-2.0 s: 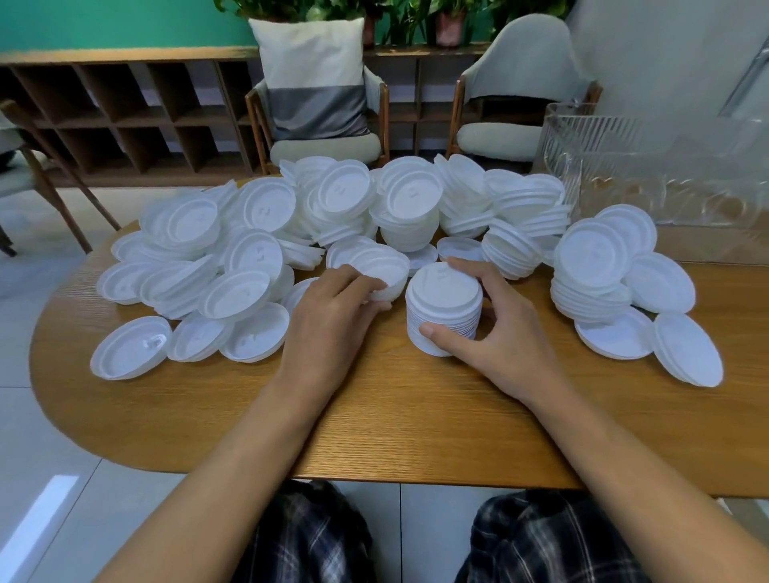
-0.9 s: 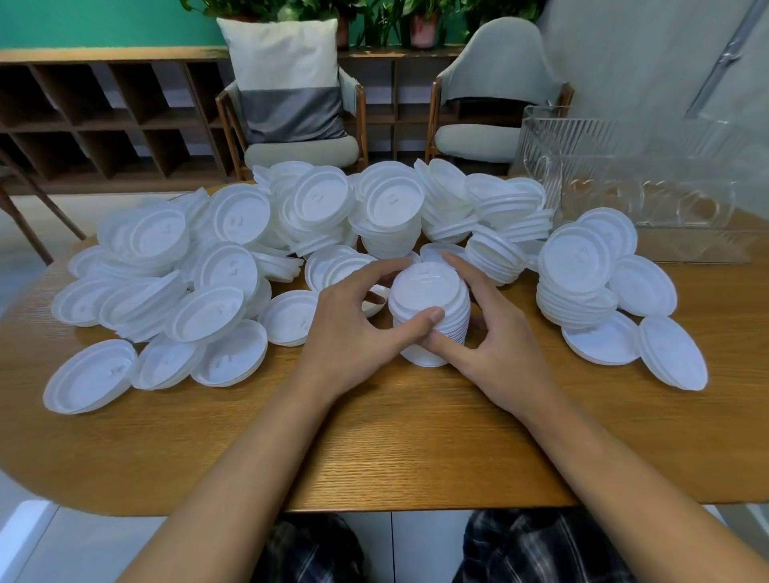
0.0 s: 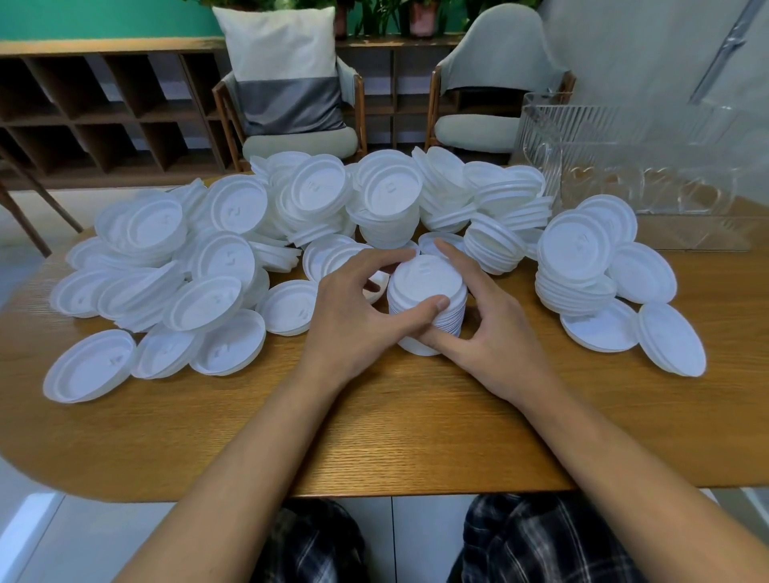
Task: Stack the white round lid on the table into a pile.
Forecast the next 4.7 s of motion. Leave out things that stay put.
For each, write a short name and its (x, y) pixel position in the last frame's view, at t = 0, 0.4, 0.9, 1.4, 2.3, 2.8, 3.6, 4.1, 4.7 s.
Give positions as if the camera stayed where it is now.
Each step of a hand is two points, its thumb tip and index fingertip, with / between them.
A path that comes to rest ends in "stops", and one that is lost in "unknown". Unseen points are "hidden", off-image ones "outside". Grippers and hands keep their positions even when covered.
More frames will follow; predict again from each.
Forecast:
stack of white lids: (428, 314) (428, 312) (438, 308) (443, 309) (429, 320) (427, 320) (440, 311) (442, 312) (433, 319)
white round lid: (428, 281) (428, 281) (438, 277) (444, 278) hidden hidden hidden hidden hidden
white round lid: (351, 264) (351, 264) (362, 269) (370, 253) (429, 283) (426, 284) (442, 277) (443, 277) hidden
white round lid: hidden hidden hidden (362, 280) (362, 280) (362, 280) (363, 278) (376, 252) (426, 277)
left hand: (441, 298)/(417, 253) (432, 299)/(412, 259) (362, 309)/(380, 293) (360, 267)/(333, 237) (436, 299)/(416, 248) (444, 307)/(421, 253) (365, 310)/(378, 292) (363, 267)/(344, 213) (415, 268)/(418, 246)
right hand: (412, 328)/(436, 242) (411, 328)/(431, 253) (419, 320)/(443, 249) (424, 311)/(448, 248) (417, 324)/(438, 245) (417, 328)/(433, 252) (423, 321)/(448, 251) (426, 315)/(450, 250) (417, 320)/(434, 252)

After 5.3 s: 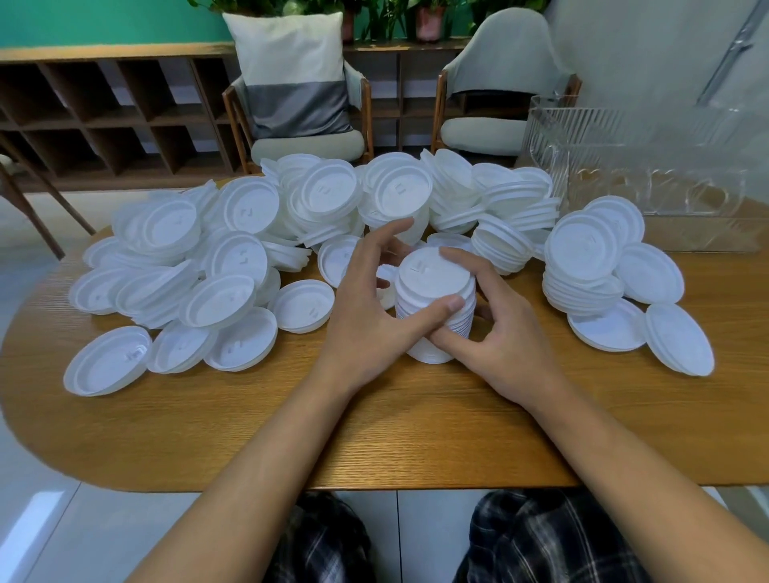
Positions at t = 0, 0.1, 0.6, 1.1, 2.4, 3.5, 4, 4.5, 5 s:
stack of white lids: (435, 320) (434, 320) (435, 322) (433, 323) (450, 311) stops
white round lid: (434, 275) (432, 276) (434, 284) (430, 288) (463, 278) hidden hidden hidden hidden
white round lid: (380, 286) (380, 286) (380, 286) (380, 286) (384, 280) (469, 272) stops
left hand: (452, 301)/(408, 226) (440, 299)/(402, 225) (451, 303)/(413, 231) (456, 305)/(427, 236) (379, 310)/(385, 292) (435, 267)/(440, 244) (448, 293)/(430, 238) (457, 302)/(441, 252) (375, 303)/(378, 282)
right hand: (424, 326)/(443, 253) (424, 324)/(446, 246) (425, 329)/(446, 246) (423, 332)/(440, 255) (433, 309)/(464, 252) (433, 313)/(457, 244) (437, 312)/(456, 240) (434, 325)/(450, 254) (434, 321)/(454, 250)

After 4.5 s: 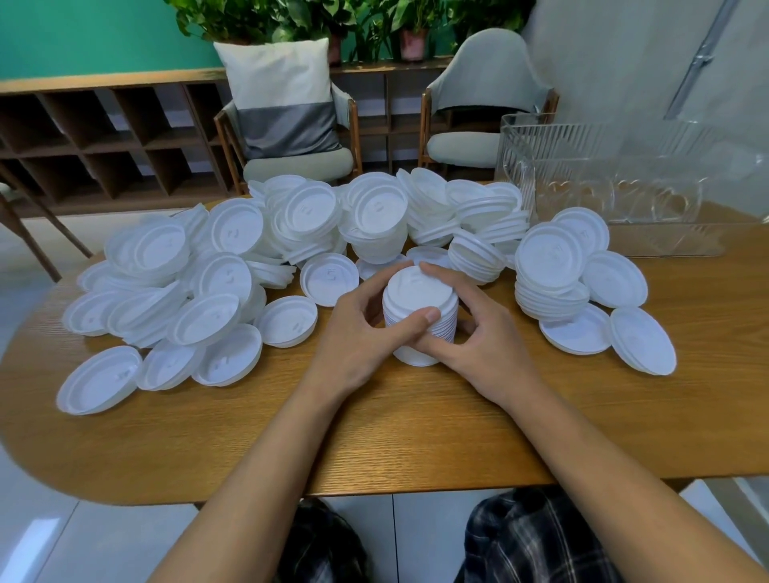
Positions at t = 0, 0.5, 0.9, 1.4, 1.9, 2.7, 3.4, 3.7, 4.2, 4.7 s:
white round lid: (329, 279) (328, 275) (355, 302) (347, 265) (421, 286) (422, 287) (419, 288) (422, 286) hidden hidden
white round lid: (287, 321) (287, 321) (287, 321) (287, 321) (287, 321) (315, 302) (339, 286) (361, 259) (423, 285) (422, 289)
left hand: (429, 313)/(414, 266) (356, 316)/(359, 295) (370, 320)/(359, 294) (347, 271)/(320, 225) (423, 290)/(408, 261) (354, 322)/(340, 296) (342, 281)/(341, 245) (337, 248)/(330, 225) (394, 255)/(415, 254) (424, 307)/(406, 237)
right hand: (408, 335)/(422, 267) (407, 331)/(425, 264) (407, 332)/(425, 265) (410, 324)/(431, 256) (408, 324)/(437, 249) (406, 332)/(426, 263) (405, 332)/(424, 263) (409, 328)/(424, 264) (409, 325)/(430, 258) (406, 326)/(431, 253)

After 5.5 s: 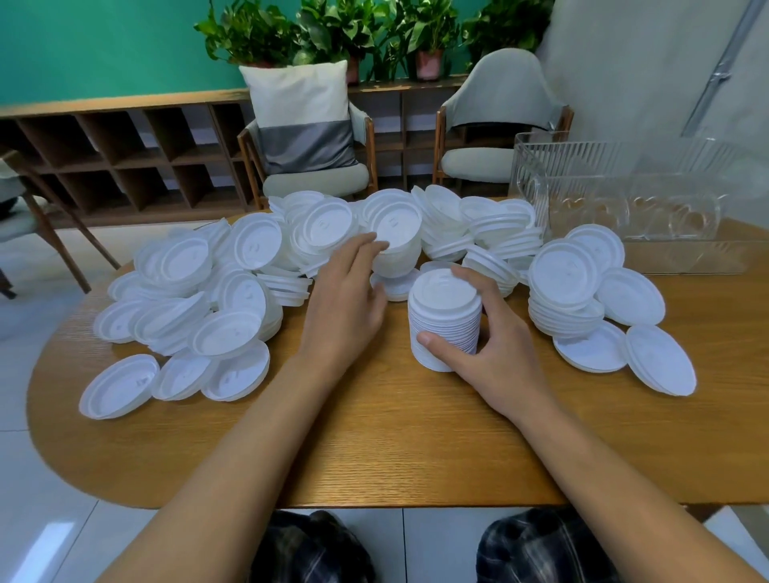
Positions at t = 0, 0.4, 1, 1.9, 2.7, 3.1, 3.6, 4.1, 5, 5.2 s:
stack of white lids: (445, 328) (444, 327) (441, 328) (437, 316) (430, 321) (430, 323) (430, 328) (435, 323) (441, 322) (441, 322)
white round lid: (395, 224) (397, 231) (384, 296) (423, 266) (426, 283) (427, 286) (427, 290) (433, 286) hidden hidden
white round lid: hidden hidden hidden (357, 312) (357, 312) (357, 312) (357, 312) (369, 314) (421, 269) (434, 282)
left hand: (375, 286)/(380, 249) (392, 268)/(390, 260) (403, 321)/(377, 317) (423, 277)/(409, 254) (443, 303)/(422, 262) (443, 312)/(422, 272) (444, 303)/(431, 269) (403, 347)/(385, 316) (411, 266)/(402, 242) (431, 278)/(417, 254)
right hand: (422, 338)/(451, 274) (423, 340)/(451, 272) (424, 337)/(448, 275) (419, 318)/(442, 246) (417, 327)/(434, 257) (418, 333)/(432, 261) (419, 331)/(433, 263) (423, 331)/(439, 264) (429, 315)/(456, 244) (430, 316)/(449, 254)

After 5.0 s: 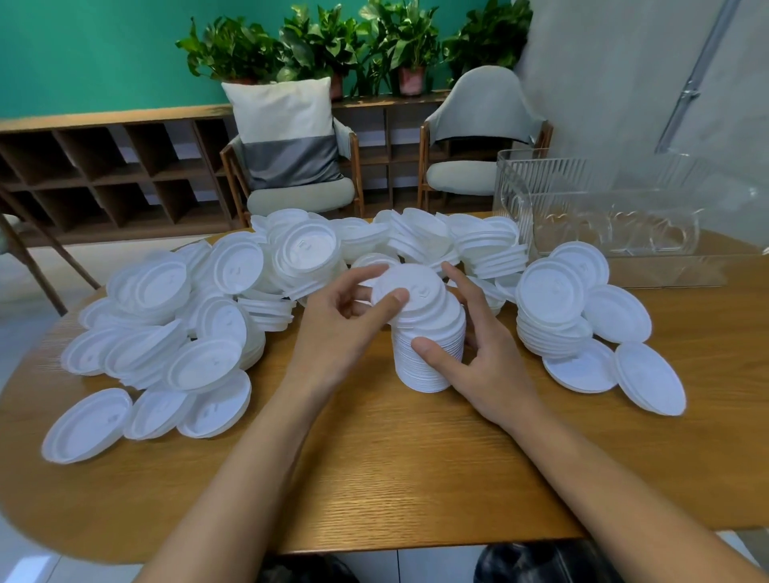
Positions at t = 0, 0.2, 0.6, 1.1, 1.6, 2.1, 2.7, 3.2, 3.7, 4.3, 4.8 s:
white round lid: (407, 293) (421, 306) (425, 306) (429, 307) (429, 309) (437, 305) (436, 305) (436, 306) hidden hidden hidden
white round lid: (376, 270) (376, 270) (376, 270) (376, 270) (376, 270) (379, 284) (363, 302) (361, 279) (418, 302) (422, 308) (418, 312)
left hand: (397, 290)/(387, 266) (418, 303)/(402, 277) (446, 318)/(419, 278) (439, 330)/(423, 275) (436, 329)/(426, 285) (386, 328)/(384, 303) (372, 335)/(370, 325) (365, 299)/(334, 257) (412, 306)/(398, 289) (431, 326)/(415, 276) (426, 330)/(414, 285)
right hand: (416, 341)/(442, 266) (417, 342)/(435, 277) (415, 346)/(447, 264) (414, 349)/(443, 268) (413, 359)/(431, 287) (420, 349)/(441, 287) (422, 341)/(441, 284) (422, 340)/(442, 285) (412, 344)/(433, 272) (411, 351)/(428, 274) (406, 362)/(422, 282)

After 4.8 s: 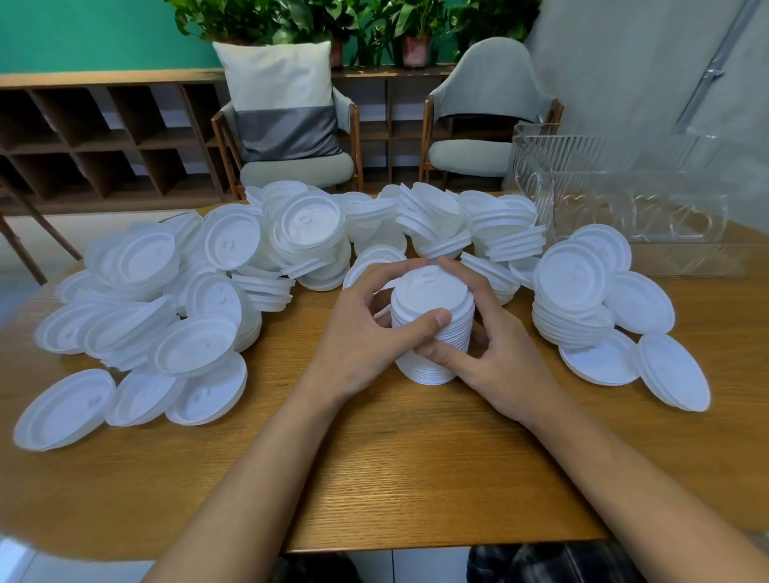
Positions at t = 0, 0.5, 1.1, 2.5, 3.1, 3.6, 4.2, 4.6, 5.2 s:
stack of white lids: (431, 337) (433, 335) (444, 327) (437, 331) (435, 331) (454, 323) (453, 323) (449, 326) (435, 335)
white round lid: (430, 295) (434, 291) (445, 287) hidden hidden hidden hidden hidden hidden
white round lid: (371, 273) (371, 273) (371, 285) (438, 284) (435, 287) (456, 280) (456, 280) (456, 283) hidden
white round lid: hidden hidden hidden (373, 270) (373, 270) (375, 288) (372, 267) (401, 264) (429, 282)
left hand: (440, 314)/(428, 264) (412, 293)/(405, 260) (377, 320)/(379, 290) (443, 308)/(409, 243) (448, 306)/(432, 257) (393, 307)/(385, 285) (383, 293)/(375, 257) (367, 274)/(361, 237) (441, 297)/(417, 246)
right hand: (418, 348)/(437, 261) (418, 348)/(440, 264) (428, 339)/(452, 263) (423, 329)/(463, 234) (424, 333)/(443, 259) (435, 324)/(461, 257) (435, 326)/(460, 261) (440, 318)/(459, 253) (428, 326)/(449, 254)

